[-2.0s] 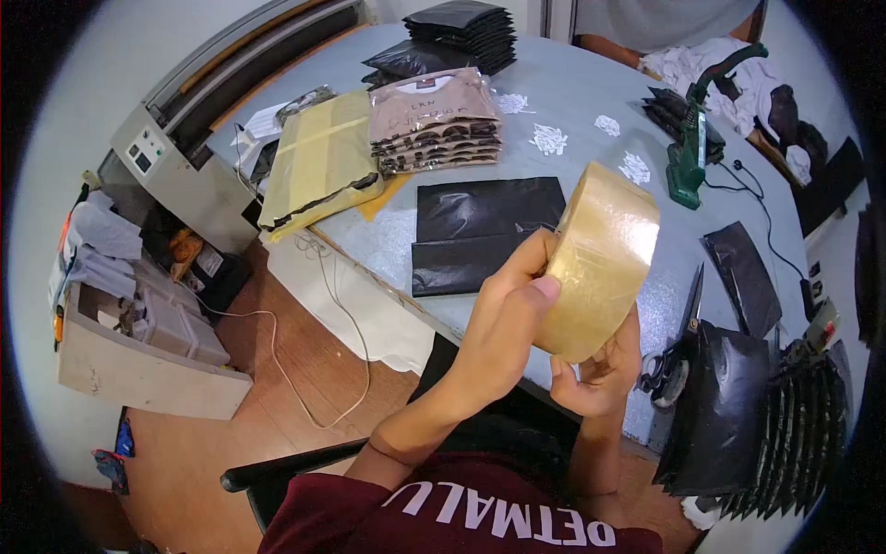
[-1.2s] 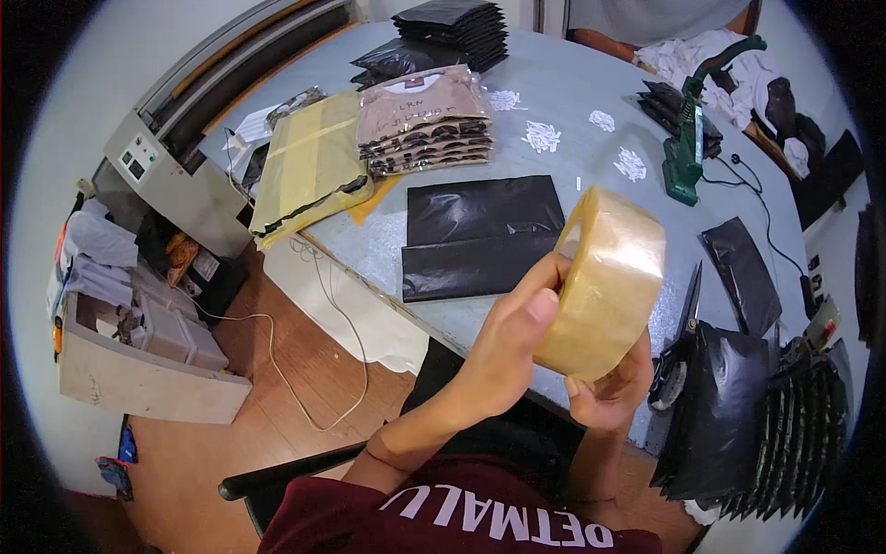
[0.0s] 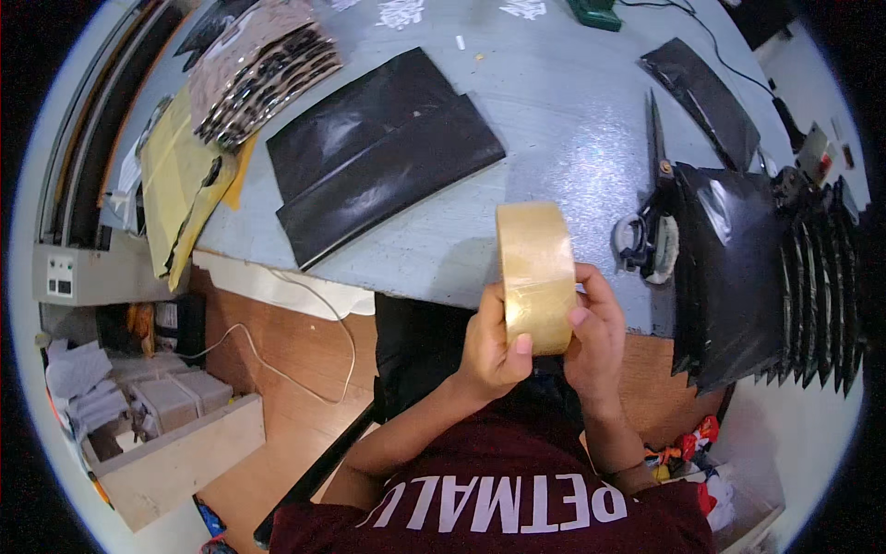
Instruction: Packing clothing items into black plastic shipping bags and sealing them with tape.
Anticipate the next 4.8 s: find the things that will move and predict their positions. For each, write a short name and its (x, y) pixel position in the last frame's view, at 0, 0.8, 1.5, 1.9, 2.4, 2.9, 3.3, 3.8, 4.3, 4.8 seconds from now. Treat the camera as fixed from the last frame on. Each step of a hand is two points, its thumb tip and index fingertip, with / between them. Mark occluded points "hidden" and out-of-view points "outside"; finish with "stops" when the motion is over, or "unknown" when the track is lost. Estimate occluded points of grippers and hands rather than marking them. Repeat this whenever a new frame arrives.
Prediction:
roll of clear yellowish packing tape: (536, 277) (535, 278) (539, 278) (545, 279) (540, 277) (544, 291) (537, 308) (533, 310) (541, 256) (581, 258)
left hand: (531, 334)/(516, 282) (530, 331)/(517, 287) (524, 322)/(519, 282) (535, 321)/(526, 283) (525, 317)/(521, 284) (519, 306)/(499, 248) (558, 264)/(569, 248) (552, 225)/(549, 220) (539, 30)/(546, 57) unknown
right hand: (569, 308)/(559, 266) (577, 282)/(569, 261) (593, 329)/(595, 295) (595, 316)/(602, 297) (576, 304)/(579, 289) (608, 246)/(604, 244) (607, 254)/(602, 255) (612, 216)/(595, 206) (537, 322)/(540, 266) (622, 250)/(635, 229)

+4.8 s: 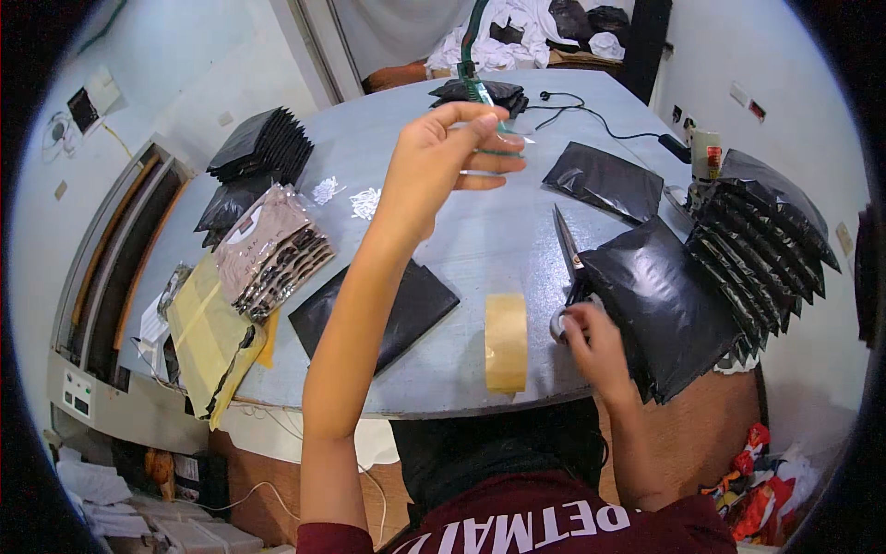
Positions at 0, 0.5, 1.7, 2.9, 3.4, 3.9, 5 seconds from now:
roll of clear yellowish packing tape: (505, 342) (512, 342) (502, 316) (494, 277) (480, 266) stops
large black scissors: (579, 280) (584, 309) (610, 255) (536, 281) (528, 298) stops
strip of clear tape: (504, 208) (498, 207) (503, 185) (378, 216) (363, 373) (316, 441) (366, 320)
left hand: (492, 114)/(504, 121) (505, 114)/(502, 90) (497, 102)/(499, 76) (314, 149)/(379, 136) (263, 331)/(388, 311) (254, 444)/(318, 414) (331, 364)/(325, 344)
right hand: (558, 333)/(568, 314) (598, 338)/(586, 332) (658, 307)/(656, 254) (550, 301)/(562, 296) (448, 330)/(423, 337) (369, 369)/(355, 403) (404, 294)/(404, 272)

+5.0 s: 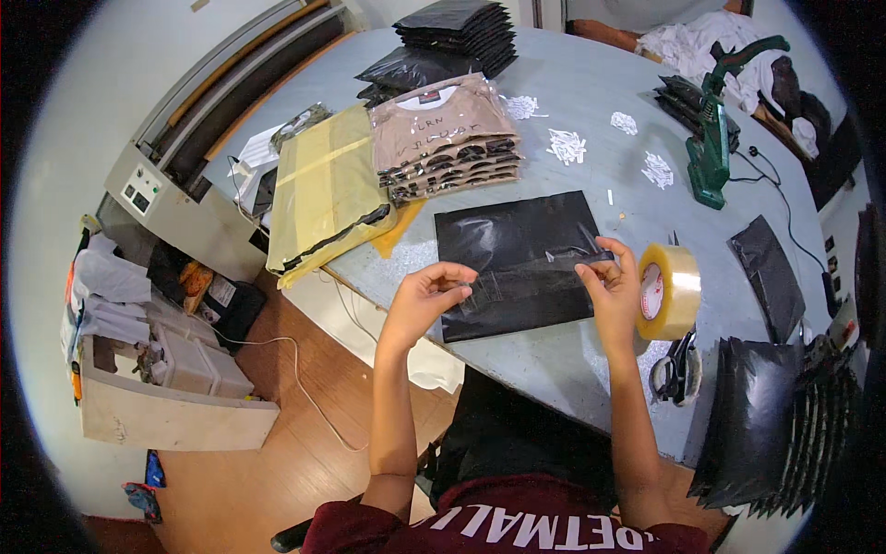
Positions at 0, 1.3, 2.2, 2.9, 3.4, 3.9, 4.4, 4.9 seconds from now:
strip of clear tape: (533, 273) (521, 265) (519, 257) (528, 235) (530, 234) (495, 223) (551, 253) (717, 182)
left hand: (469, 298)/(473, 272) (458, 271)/(451, 231) (463, 267)/(458, 230) (477, 218)/(481, 178) (494, 214)/(495, 182) (481, 191)/(472, 182) (489, 289)/(476, 283) (492, 293)/(485, 288)
right hand: (584, 270)/(596, 249) (582, 265)/(591, 248) (573, 253)/(580, 251) (582, 232)/(588, 229) (570, 222)/(597, 192) (524, 235)/(530, 209) (591, 208)/(602, 190) (735, 176)/(737, 167)

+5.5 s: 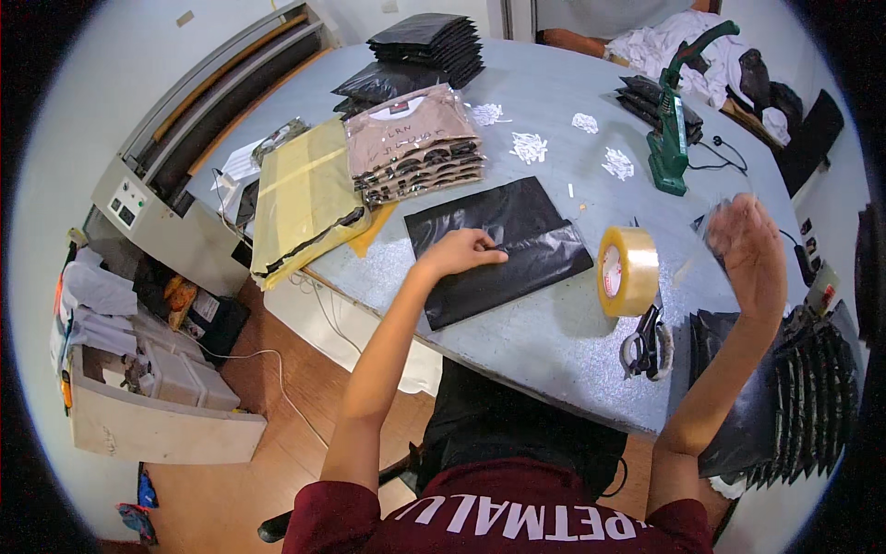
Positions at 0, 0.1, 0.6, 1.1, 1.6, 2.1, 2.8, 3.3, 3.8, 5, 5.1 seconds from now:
strip of clear tape: (709, 235) (714, 231) (635, 305) (547, 325) (474, 354) (445, 330) (491, 252) (501, 251) (478, 262) (483, 283) (484, 283)
left hand: (497, 259)/(483, 251) (502, 251)/(491, 247) (508, 232)/(500, 228) (547, 322)/(529, 310) (465, 317)/(453, 321) (400, 322)/(396, 317) (437, 279)/(428, 273) (453, 273)/(443, 266) (419, 278)/(409, 268) (423, 312)/(416, 304) (427, 312)/(420, 304)
right hand: (755, 209)/(733, 205) (759, 231)/(734, 226) (666, 291)/(644, 284) (530, 322)/(564, 306) (464, 369)/(495, 361) (495, 335)/(484, 306) (543, 238)/(558, 213) (551, 240)/(570, 201) (547, 229)/(543, 225) (540, 246)/(553, 226) (543, 247)/(559, 225)

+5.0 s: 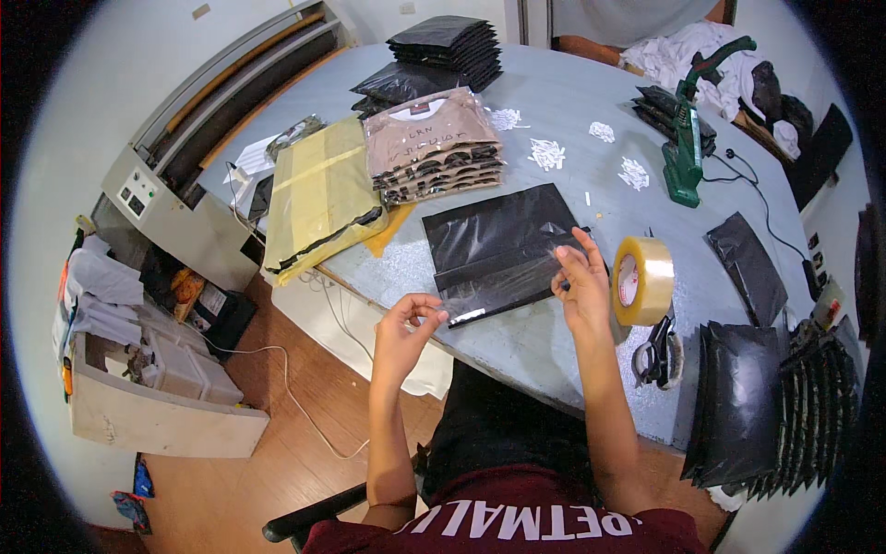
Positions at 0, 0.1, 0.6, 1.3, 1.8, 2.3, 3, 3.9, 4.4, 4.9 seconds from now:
roll of clear yellowish packing tape: (642, 281) (642, 281) (642, 281) (642, 281) (642, 281) (642, 281) (660, 281) (681, 284) stops
strip of clear tape: (504, 287) (505, 286) (507, 256) (514, 249) (514, 254) (518, 258) (541, 256) (507, 242) stops
left hand: (442, 314)/(435, 305) (447, 314)/(440, 305) (454, 277)/(444, 276) (474, 271)/(445, 244) (473, 278)/(455, 253) (477, 283)/(456, 254) (520, 278)/(515, 263) (440, 270)/(431, 272) (441, 255)/(430, 256) (440, 256)/(429, 262)
right hand: (561, 252)/(574, 233) (564, 254)/(580, 232) (565, 250)/(585, 205) (565, 249)/(577, 218) (563, 247)/(576, 217) (562, 253)/(570, 241) (583, 260)/(584, 243) (580, 226)/(584, 225) stops

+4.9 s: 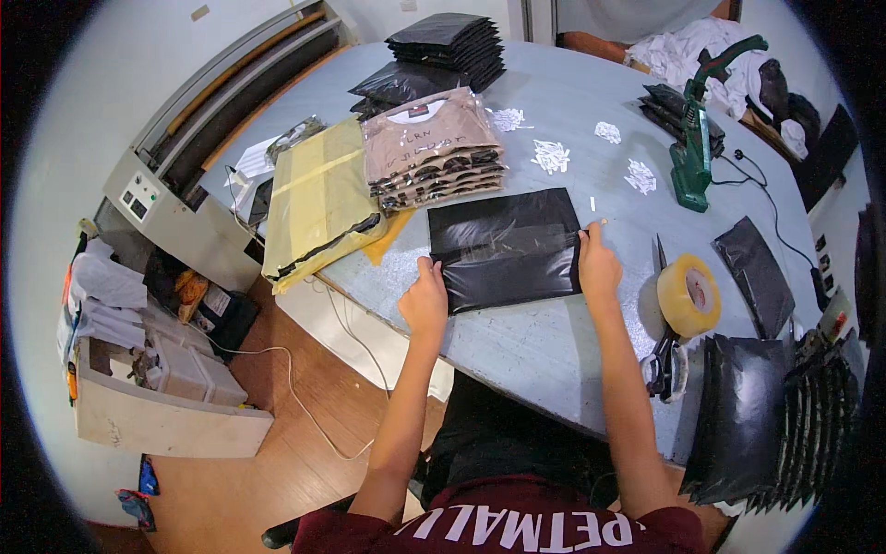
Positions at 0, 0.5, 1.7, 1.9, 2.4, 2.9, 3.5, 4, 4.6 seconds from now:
black plastic shipping bag: (505, 251) (503, 250) (514, 249) (509, 248) (508, 247) (515, 312) (522, 259) (529, 317) (556, 285)
strip of clear tape: (508, 244) (505, 248) (513, 251) (510, 247) (508, 247) (513, 314) (521, 274) hidden hidden
left hand: (440, 265)/(428, 270) (438, 269)/(428, 272) (497, 261)/(500, 233) (497, 268)/(489, 241) (435, 273)/(417, 272) (431, 305)/(420, 330) (410, 221)/(400, 220) (424, 297)/(426, 295) (491, 236)/(474, 239)
right hand: (584, 234)/(591, 232) (576, 238)/(588, 237) (521, 258)/(519, 231) (530, 262)/(529, 236) (583, 254)/(592, 247) (593, 280)/(598, 279) (652, 218)/(649, 223) (634, 302)/(635, 307) (628, 263)/(632, 274)

